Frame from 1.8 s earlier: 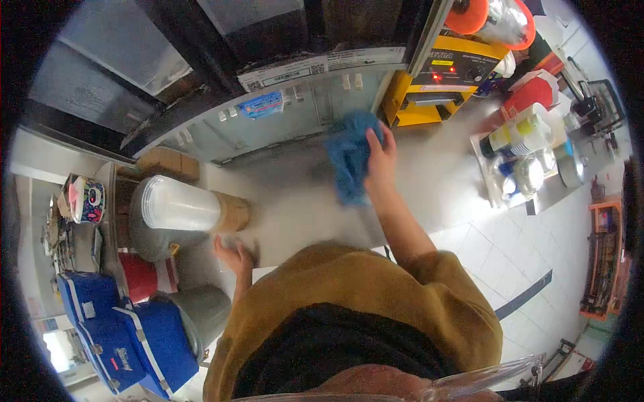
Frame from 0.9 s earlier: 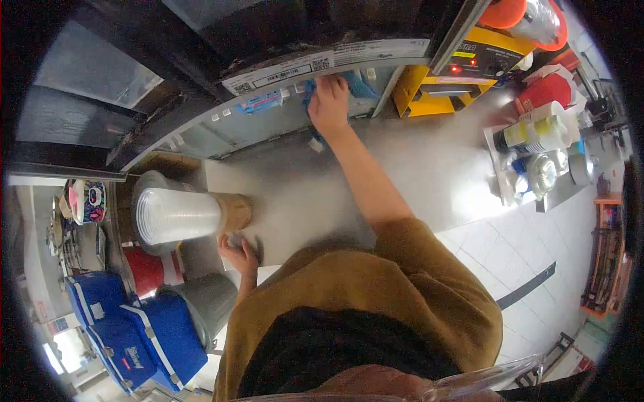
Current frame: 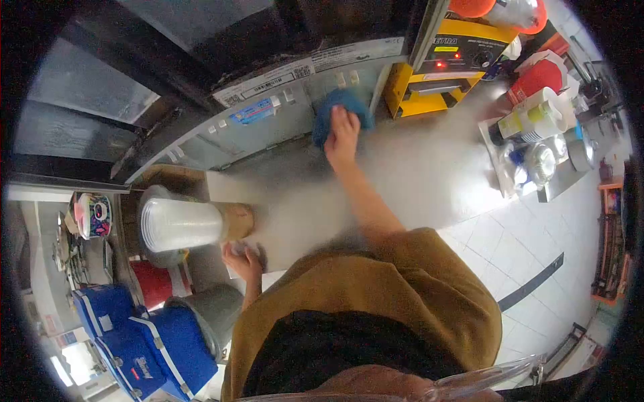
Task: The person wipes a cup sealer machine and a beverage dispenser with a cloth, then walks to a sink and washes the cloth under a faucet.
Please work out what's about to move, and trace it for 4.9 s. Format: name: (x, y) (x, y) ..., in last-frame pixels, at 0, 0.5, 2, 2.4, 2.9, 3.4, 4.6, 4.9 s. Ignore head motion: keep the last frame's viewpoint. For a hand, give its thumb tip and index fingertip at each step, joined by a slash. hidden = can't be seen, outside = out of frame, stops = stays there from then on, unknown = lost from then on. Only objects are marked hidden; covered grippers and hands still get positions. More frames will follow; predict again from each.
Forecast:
blue cleaning cloth: (339, 111) (370, 102) (401, 101) (383, 90) (378, 127) (365, 156) (322, 127) (328, 106)
right hand: (336, 131)/(334, 108) (367, 99)/(360, 76) (356, 88)/(358, 77) (381, 97)/(381, 84) (384, 131)/(384, 119) (359, 161)/(362, 154) (313, 126)/(315, 116) (300, 96)/(298, 83)

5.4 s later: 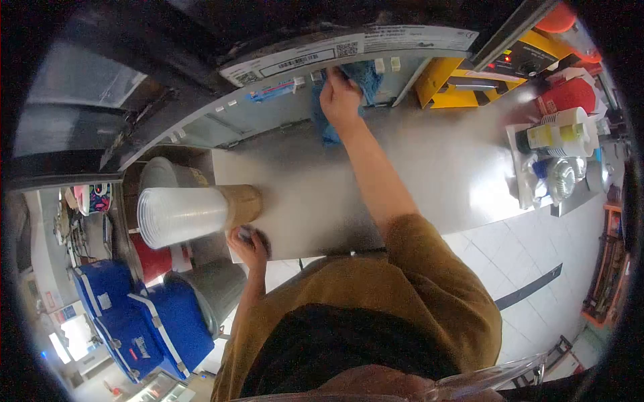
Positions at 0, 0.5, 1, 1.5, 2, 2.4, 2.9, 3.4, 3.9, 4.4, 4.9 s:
blue cleaning cloth: (354, 92) (357, 95) (345, 99) (330, 204) (347, 234) (348, 255) (315, 287) (312, 292) (326, 281) (317, 265) (260, 228)
left hand: (253, 232)/(238, 227) (252, 232)/(239, 226) (252, 230)/(238, 226) (284, 245)/(266, 235) (328, 236)/(322, 218) (318, 245)/(315, 225) (319, 274)/(311, 255) (317, 276)/(305, 263) (312, 266)/(299, 258) (238, 246)/(218, 239) (317, 258)/(306, 208)
right hand: (328, 85)/(322, 67) (326, 98)/(320, 84) (330, 98)/(327, 81) (344, 224)/(327, 219) (365, 230)/(368, 204) (386, 247)/(381, 239) (335, 280)/(342, 267) (341, 276)/(327, 272) (343, 264)/(341, 253) (395, 243)/(359, 216) (157, 175)/(129, 144)

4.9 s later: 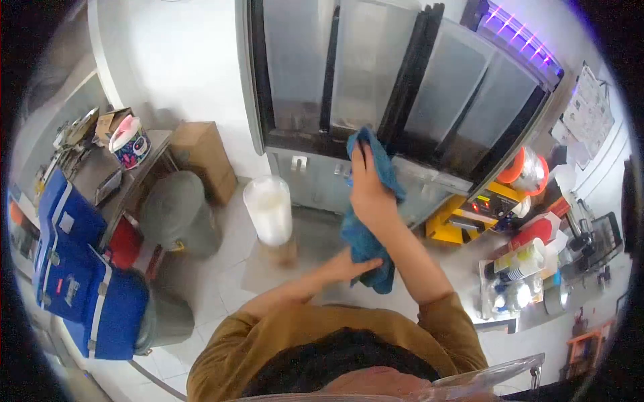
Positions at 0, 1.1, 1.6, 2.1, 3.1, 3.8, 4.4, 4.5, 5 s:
blue cleaning cloth: (368, 229) (367, 225) (301, 210) (297, 210) (270, 167) (307, 208) (316, 204) (322, 205) (370, 229)
left hand: (381, 264)/(369, 247) (367, 266)/(372, 246) (310, 238)/(311, 231) (306, 242)/(308, 239) (279, 195)/(282, 190) (310, 236)/(311, 217) (325, 237)/(324, 213) (328, 237)/(328, 214) (365, 260)/(371, 246)
right hand: (356, 170)/(359, 149) (348, 165)/(355, 154) (280, 147)/(276, 134) (280, 145)/(273, 132) (248, 71)/(250, 41) (263, 156)/(265, 120) (269, 165)/(265, 128) (278, 163)/(269, 133) (355, 171)/(343, 148)

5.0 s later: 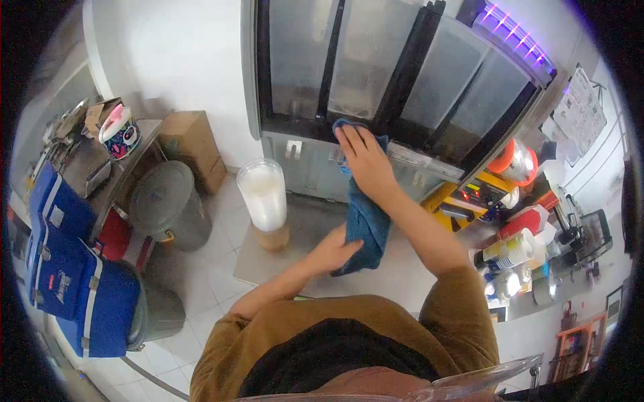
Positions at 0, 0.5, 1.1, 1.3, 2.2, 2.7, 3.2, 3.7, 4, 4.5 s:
blue cleaning cloth: (366, 211) (409, 178) (383, 197) (402, 144) (427, 208) (431, 223) (434, 229) (434, 229) (429, 230) (486, 185)
left hand: (361, 241)/(367, 228) (371, 221)/(375, 201) (373, 233)/(379, 223) (384, 191)/(386, 176) (406, 253)/(408, 244) (406, 259)/(410, 249) (410, 258)/(411, 250) (408, 260)/(412, 250) (400, 262)/(407, 253) (463, 208)/(470, 189)
right hand: (351, 155)/(341, 132) (462, 118)/(480, 88) (388, 133)/(392, 106) (412, 57)/(419, 30) (432, 153)/(424, 128) (453, 169)/(450, 152) (461, 175)/(462, 162) (454, 176)/(457, 165) (455, 179)/(458, 171) (537, 117)/(547, 97)

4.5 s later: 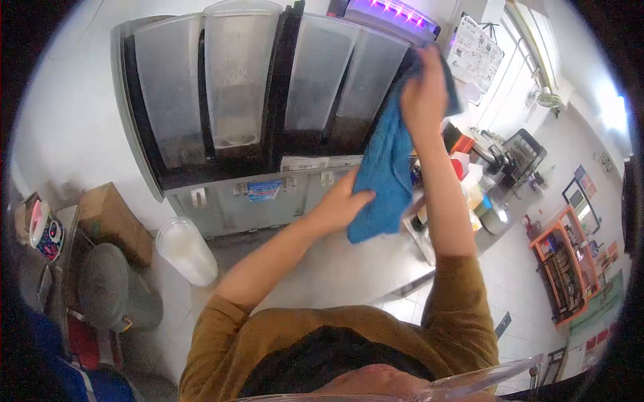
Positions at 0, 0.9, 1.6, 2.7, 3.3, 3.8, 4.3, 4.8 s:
blue cleaning cloth: (387, 163) (309, 241) (298, 256) (279, 250) (277, 234) (222, 223) (236, 226) (304, 286)
left hand: (373, 193)/(374, 172) (303, 271)/(301, 259) (291, 279)/(288, 269) (276, 303)/(276, 288) (281, 289)/(278, 262) (262, 271)/(250, 250) (267, 278)/(256, 259) (277, 298)/(277, 285)
right hand: (421, 78)/(428, 56) (319, 200)/(320, 180) (310, 214)/(316, 193) (287, 187)/(277, 184) (276, 198)/(266, 180) (200, 207)/(177, 210) (215, 210)/(190, 211) (338, 256)/(336, 248)

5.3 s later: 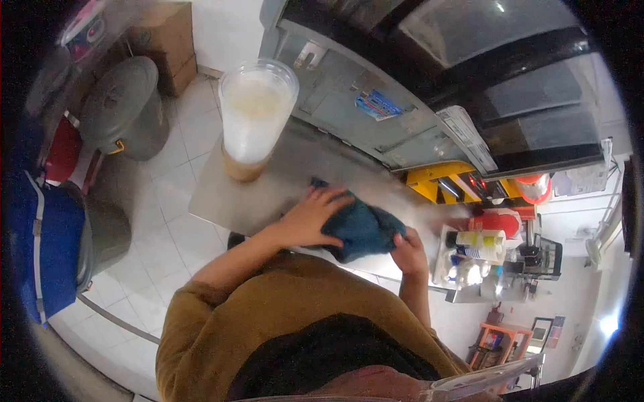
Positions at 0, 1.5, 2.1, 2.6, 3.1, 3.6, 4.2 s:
blue cleaning cloth: (360, 225) (343, 214) (294, 102) (302, 100) (301, 96) (301, 94) (300, 99)
stack of clear plastic cups with brown base: (254, 121) (254, 117) (208, 172) (199, 203) (197, 202) (193, 202) (192, 198)
left hand: (340, 229)/(348, 197) (267, 171)/(227, 124) (236, 206)/(226, 184) (237, 209)/(224, 189) stops
right hand: (398, 238)/(387, 230) (330, 199)/(338, 186) (317, 92)/(325, 79) (326, 89)/(333, 75) (318, 94)/(325, 82) (322, 88)/(330, 75) (317, 100)/(327, 83)

